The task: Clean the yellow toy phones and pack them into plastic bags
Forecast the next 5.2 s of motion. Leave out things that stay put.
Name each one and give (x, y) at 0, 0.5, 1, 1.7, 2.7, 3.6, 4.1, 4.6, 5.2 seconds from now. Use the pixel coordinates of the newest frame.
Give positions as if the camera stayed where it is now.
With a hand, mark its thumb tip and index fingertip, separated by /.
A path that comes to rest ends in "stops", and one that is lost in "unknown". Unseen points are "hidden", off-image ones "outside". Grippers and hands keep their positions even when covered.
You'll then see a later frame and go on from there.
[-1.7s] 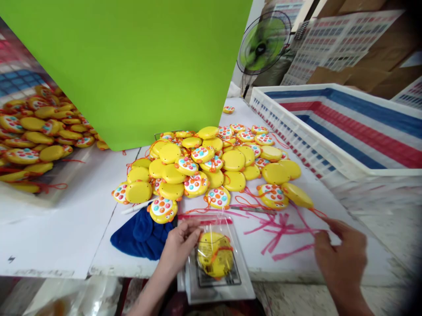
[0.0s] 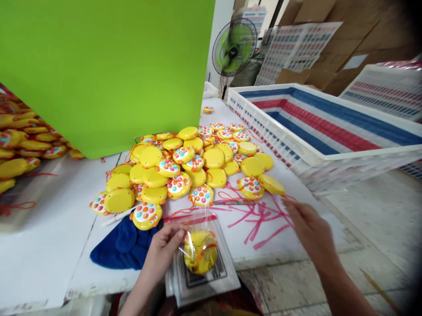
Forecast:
yellow toy phone: (272, 184) (272, 184) (272, 184) (272, 184) hidden (212, 214) (199, 239) (199, 271) (201, 254)
left hand: (185, 232)/(186, 233) (182, 233)/(186, 224) (173, 241)/(176, 248) (185, 231)/(172, 247) (197, 269)/(199, 233) (192, 235)/(199, 227) (192, 233)/(193, 235) (190, 232)/(192, 238) (184, 228)/(185, 232)
right hand: (285, 208)/(281, 202) (211, 223)/(207, 216) (220, 223)/(220, 227) (211, 224)/(205, 227) unknown

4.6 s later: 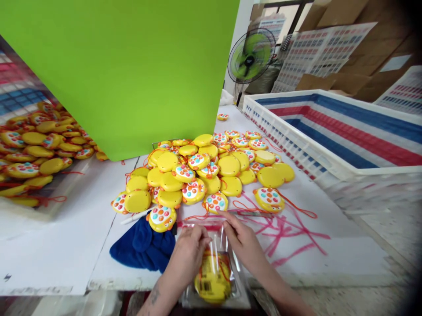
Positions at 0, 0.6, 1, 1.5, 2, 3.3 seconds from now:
yellow toy phone: (212, 279) (215, 262) (217, 265) (219, 263) (218, 262) (217, 239)
clear plastic bag: (214, 266) (214, 256) (216, 266) (218, 258) (218, 255) (216, 237)
pink adhesive backing strip: (211, 228) (206, 227) (194, 226) (269, 224) hidden hidden
left hand: (205, 238)/(207, 244) (200, 233)/(200, 237) (204, 240)/(212, 241) (200, 232)/(204, 228) (205, 235)/(205, 233) (200, 220)/(193, 238)
right hand: (225, 224)/(217, 214) (222, 226)/(215, 213) (207, 235)/(196, 225) (290, 222)/(285, 220) (332, 217)/(342, 208) (235, 215)/(227, 207)

